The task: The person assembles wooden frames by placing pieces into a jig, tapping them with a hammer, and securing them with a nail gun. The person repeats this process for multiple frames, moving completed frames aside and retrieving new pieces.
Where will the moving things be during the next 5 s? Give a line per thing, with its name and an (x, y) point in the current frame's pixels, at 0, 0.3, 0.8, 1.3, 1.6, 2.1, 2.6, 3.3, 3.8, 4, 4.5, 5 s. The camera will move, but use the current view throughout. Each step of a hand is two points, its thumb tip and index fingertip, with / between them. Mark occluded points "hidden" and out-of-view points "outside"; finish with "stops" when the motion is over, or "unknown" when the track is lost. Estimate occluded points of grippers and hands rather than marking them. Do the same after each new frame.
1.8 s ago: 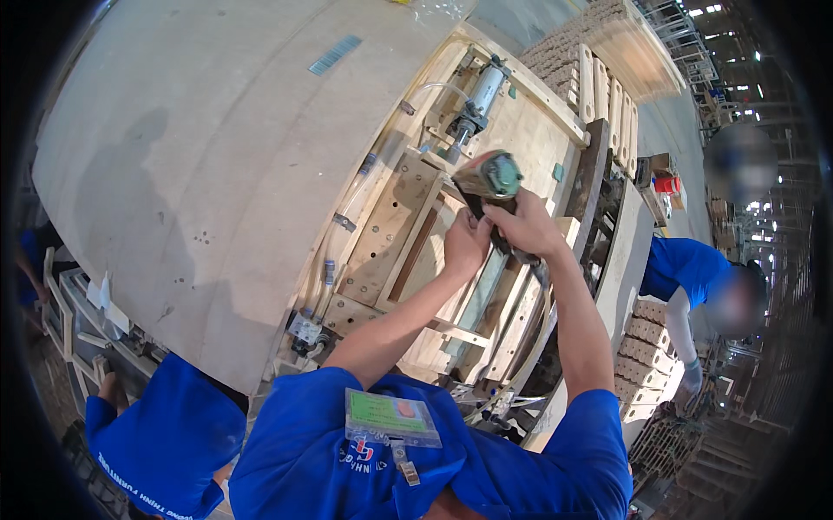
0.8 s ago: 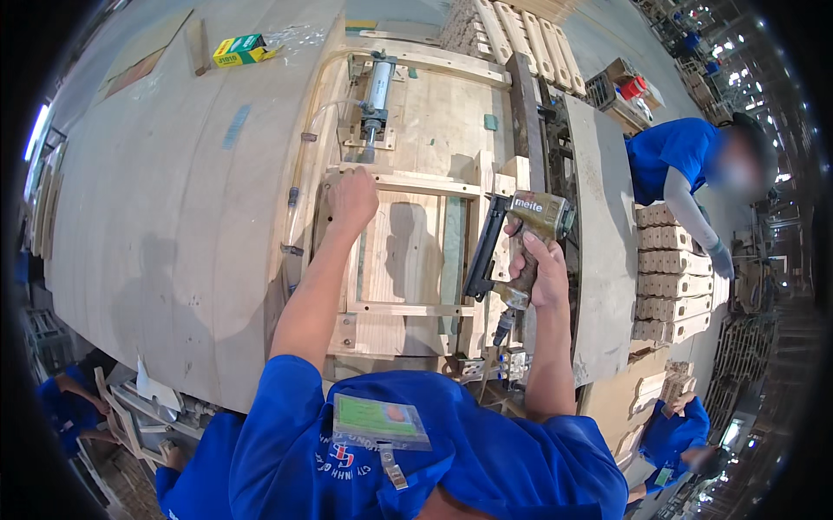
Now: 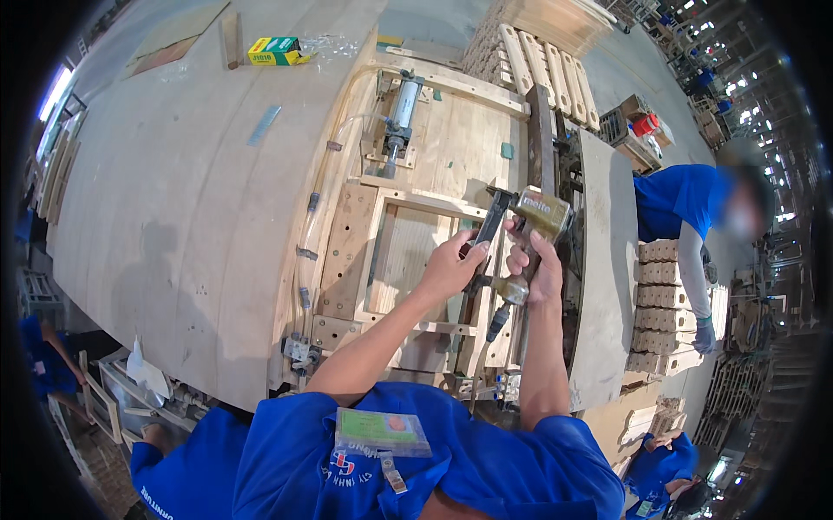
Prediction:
pneumatic nail gun: (523, 237) (519, 245) (503, 258) (481, 250) (476, 237) (409, 185) (393, 186) (392, 297) (377, 309) (377, 317) (583, 336) (607, 349)
left hand: (484, 244)/(479, 234) (492, 235)/(484, 213) (467, 217)/(481, 200) (420, 190)/(442, 187) (420, 230)/(443, 234) (417, 209)/(429, 205) (419, 206)/(430, 198) (432, 313)/(432, 305) (422, 319)/(426, 308) (422, 319)/(426, 307) (320, 336)/(320, 324) (347, 346)/(345, 341)
right hand: (533, 234)/(522, 215) (538, 252)/(518, 227) (525, 255)/(491, 242) (496, 242)/(462, 229) (486, 236)/(465, 228) (418, 202)/(432, 196) (414, 204)/(422, 192) (418, 316)/(417, 295) (410, 324)/(405, 303) (405, 331)/(400, 305) (583, 332)/(578, 320) (600, 350)/(624, 335)

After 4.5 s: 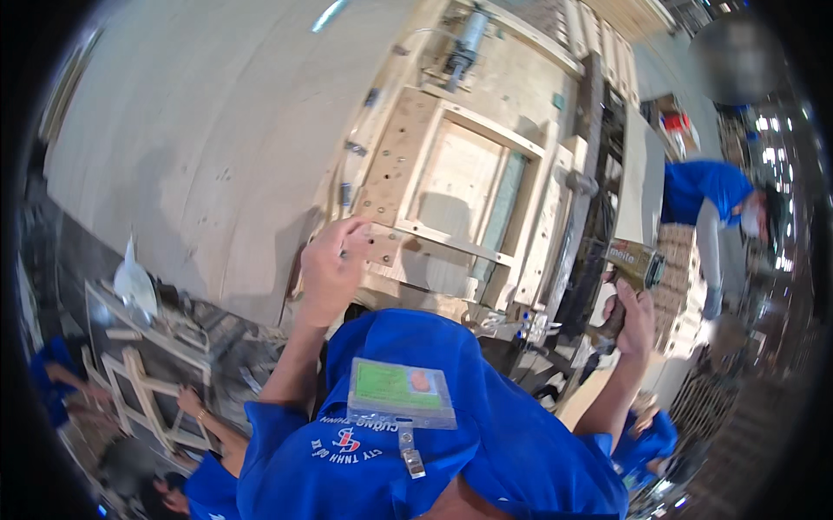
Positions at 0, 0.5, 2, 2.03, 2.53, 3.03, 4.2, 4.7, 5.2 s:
pneumatic nail gun: (627, 279) (618, 311) (567, 174) (566, 174) (567, 170) (644, 281) (614, 315) stops
assembled wooden frame: (474, 192) (474, 192) (474, 192) (474, 192) (474, 192) (474, 192) (480, 184) (417, 18) (125, 97)
left hand: (363, 236)/(363, 224) (387, 253)/(383, 249) (368, 241)/(369, 235) (368, 242)/(369, 235) (370, 240)/(372, 235) (344, 233)/(347, 226) (479, 253)/(477, 236) outside (73, 148)/(93, 131)
right hand: (622, 278)/(616, 268) (613, 312)/(637, 303) (563, 164)/(560, 172) (562, 164)/(559, 172) (560, 163)/(558, 172) (635, 276)/(640, 277) (554, 266)/(554, 255) (623, 232)/(618, 220) (552, 268)/(555, 254)

